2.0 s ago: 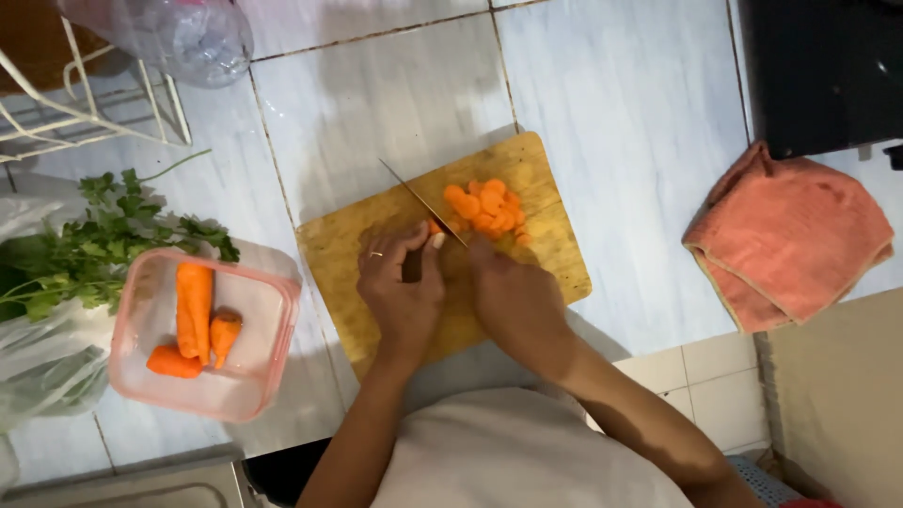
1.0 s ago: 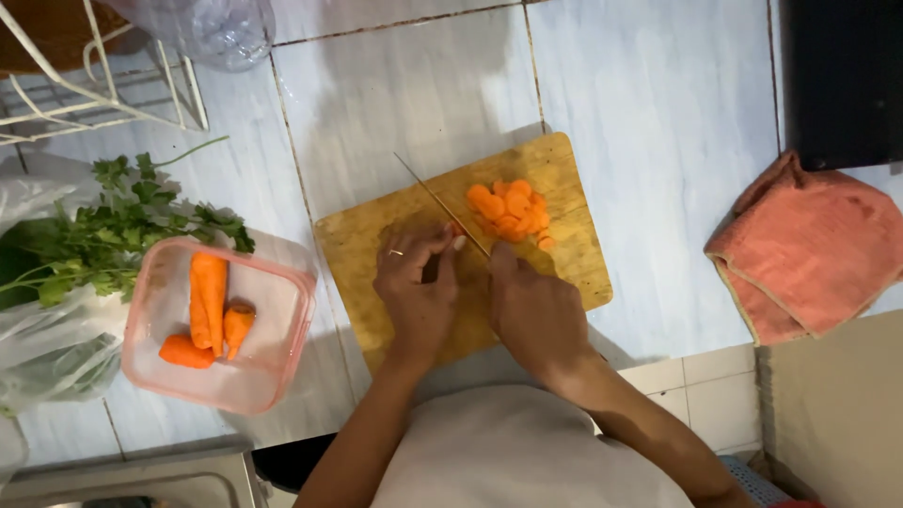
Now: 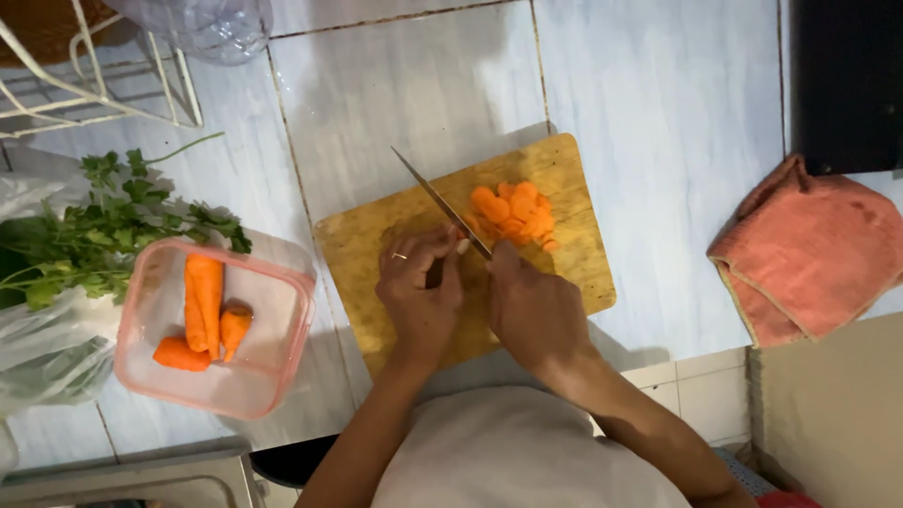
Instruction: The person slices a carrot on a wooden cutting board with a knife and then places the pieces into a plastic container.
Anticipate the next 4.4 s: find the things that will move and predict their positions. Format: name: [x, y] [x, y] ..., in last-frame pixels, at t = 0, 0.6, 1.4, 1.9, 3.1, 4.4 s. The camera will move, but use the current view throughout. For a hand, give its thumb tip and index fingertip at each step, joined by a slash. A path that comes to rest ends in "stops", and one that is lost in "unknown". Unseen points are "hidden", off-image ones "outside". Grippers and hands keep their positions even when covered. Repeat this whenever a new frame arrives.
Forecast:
kitchen knife: [467, 231] [453, 213] [484, 260] [474, 253] [496, 275] [477, 237]
small carrot stub: [459, 233] [462, 229] [459, 235] [462, 244] [457, 239] [469, 248]
right hand: [496, 275]/[506, 271] [488, 262]/[492, 246] [516, 303]/[513, 271] [513, 301]/[507, 282] [521, 313]/[525, 299] [503, 283]/[508, 274]

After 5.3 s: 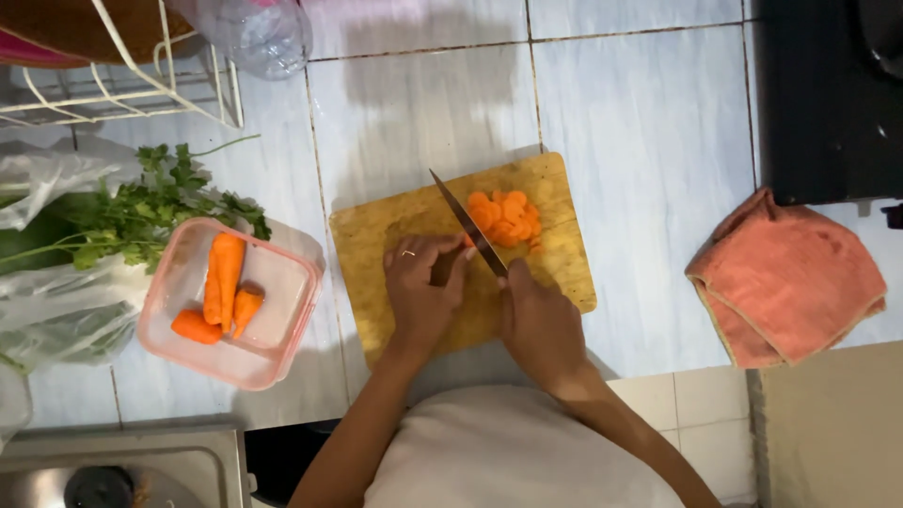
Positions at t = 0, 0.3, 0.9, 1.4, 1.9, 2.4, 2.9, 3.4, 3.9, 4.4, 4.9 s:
kitchen knife: [487, 251] [483, 248] [472, 239] [465, 229] [483, 251] [477, 245] [481, 247] [470, 237] [462, 233] [473, 243] [494, 245]
right hand: [503, 285]/[512, 284] [501, 287]/[508, 274] [492, 281]/[497, 273] [490, 273]/[491, 261] [505, 293]/[510, 279] [502, 293]/[502, 277] [497, 289]/[508, 282] [490, 281]/[494, 273] [492, 278]/[491, 264] [501, 289]/[497, 269] [514, 286]/[520, 269]

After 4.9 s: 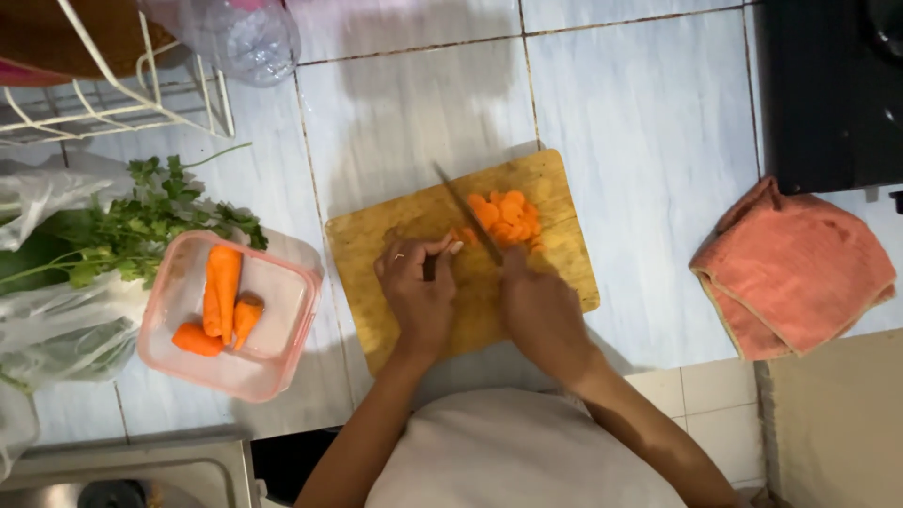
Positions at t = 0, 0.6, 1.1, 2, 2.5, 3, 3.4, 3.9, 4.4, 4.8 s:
kitchen knife: [487, 241] [476, 241] [481, 238] [474, 241] [472, 238] [464, 230] [465, 223] [467, 230] [459, 222] [454, 218]
right hand: [508, 282]/[514, 264] [498, 282]/[502, 266] [494, 275]/[503, 270] [490, 284]/[496, 271] [487, 281]/[491, 269] [480, 276]/[487, 265] [477, 262]/[483, 252] [477, 269]/[486, 265] [471, 266]/[478, 257] [459, 255]/[473, 248]

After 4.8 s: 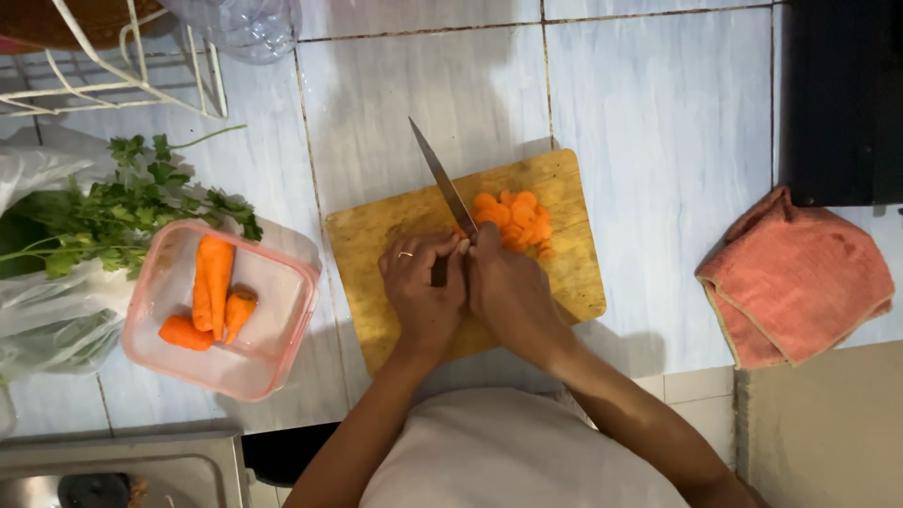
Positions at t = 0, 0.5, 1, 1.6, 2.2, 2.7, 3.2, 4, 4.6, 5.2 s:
kitchen knife: [463, 216] [458, 215] [468, 228] [469, 229] [467, 236] [457, 221] [465, 231] [504, 257] [492, 264] [509, 264]
small carrot stub: [460, 234] [458, 247] [457, 241] [466, 241] [455, 223] [452, 221] [460, 235] [478, 290] [503, 317] [487, 300]
pile of carrot slices: [514, 220] [514, 220] [514, 220] [514, 220] [514, 220] [514, 220] [514, 220] [519, 224] [546, 137] [546, 137]
left hand: [463, 244]/[457, 245] [458, 247]/[454, 245] [459, 246]/[454, 243] [469, 249]/[458, 235] [458, 249]/[457, 244] [452, 251]/[455, 241] [460, 250]/[459, 246] [470, 249]/[459, 226] [457, 246]/[453, 226] [445, 252]/[434, 220]
right hand: [468, 255]/[482, 248] [468, 259]/[483, 243] [489, 278]/[492, 262] [489, 280]/[493, 258] [488, 281]/[493, 273] [479, 268]/[481, 250] [489, 283]/[490, 262] [514, 292]/[526, 295] [516, 307]/[514, 287] [524, 288]/[536, 287]

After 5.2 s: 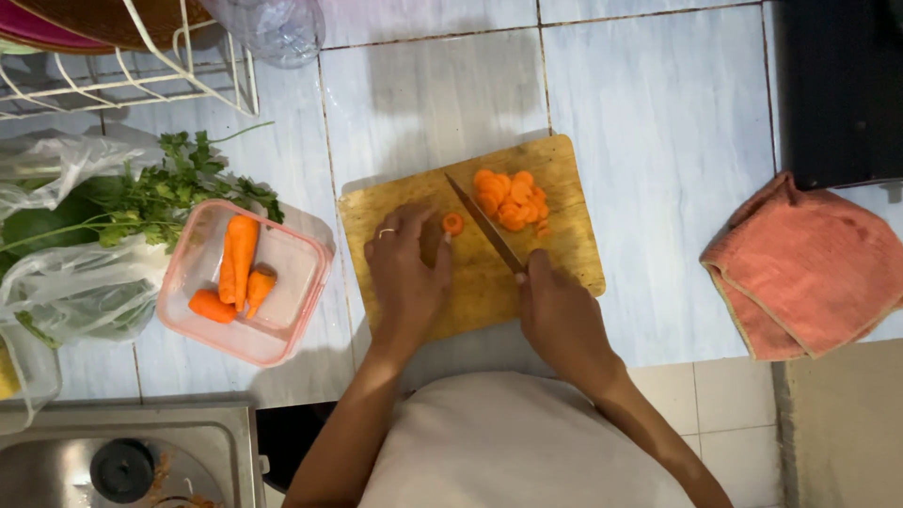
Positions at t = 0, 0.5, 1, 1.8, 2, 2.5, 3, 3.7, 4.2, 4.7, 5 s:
kitchen knife: [506, 254] [509, 254] [532, 233] [517, 221] [512, 222] [507, 221] [502, 225] [447, 304] [556, 195] [561, 222] [558, 216]
wooden cutting board: [473, 243] [460, 240] [460, 212] [463, 146] stops
small carrot stub: [453, 223] [453, 223] [453, 223] [459, 143] [458, 145] [446, 153] [445, 150] [468, 137] [468, 137] [460, 144] [456, 144]
left hand: [444, 239]/[434, 208] [460, 229]/[439, 209] [473, 218]/[433, 171] [459, 154]/[458, 145] [459, 158]/[453, 152] [445, 163]/[443, 156] [442, 159]/[445, 156] [411, 126]/[415, 123] [475, 153]/[467, 121] [455, 153]/[455, 134] [456, 156]/[443, 126]
right hand: [520, 277]/[532, 278] [525, 287]/[528, 292] [548, 263]/[556, 269] [550, 263]/[544, 248] [549, 266]/[536, 257] [539, 262]/[538, 288] [527, 265]/[535, 278] [486, 326]/[496, 334] [584, 247]/[595, 251] [603, 259]/[618, 268] [592, 246]/[608, 252]

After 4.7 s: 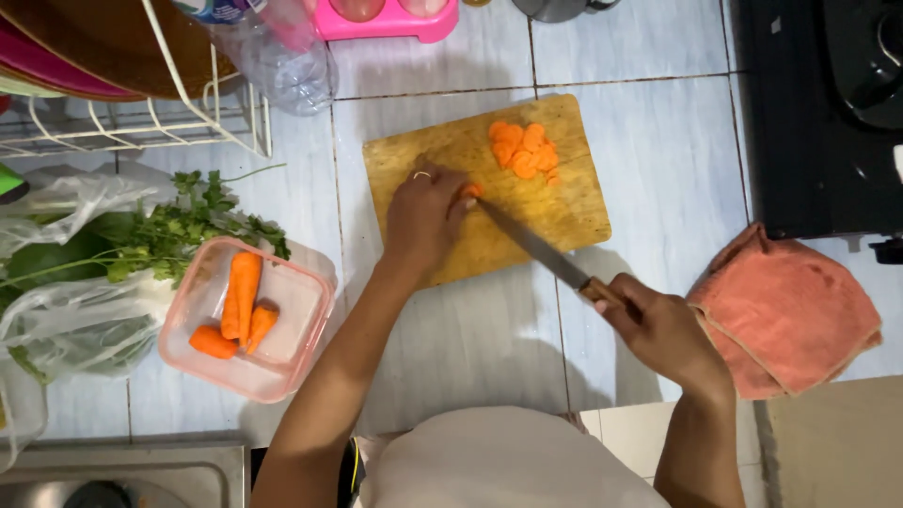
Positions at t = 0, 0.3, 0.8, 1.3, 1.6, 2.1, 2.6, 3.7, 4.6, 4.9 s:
kitchen knife: [559, 265] [556, 260] [536, 257] [511, 256] [508, 254] [506, 248] [476, 261] [506, 252] [513, 249] [512, 248]
small carrot stub: [470, 192] [466, 192] [460, 216] [467, 210] [465, 208] [470, 211] [486, 224] [468, 209] stops
left hand: [463, 200]/[463, 183] [463, 202]/[452, 176] [453, 226]/[453, 204] [459, 218]/[463, 209] [461, 215]/[464, 210] [460, 221]/[466, 212] [456, 221]/[464, 206] [467, 214]/[468, 205] stops
right hand: [598, 300]/[612, 308] [588, 287]/[602, 294] [570, 289]/[579, 285] [537, 300]/[531, 259] [535, 299]/[529, 260] [530, 295]/[523, 255] [501, 303]/[499, 263] [531, 296]/[527, 252] [535, 294]/[533, 251] [536, 292]/[533, 248]

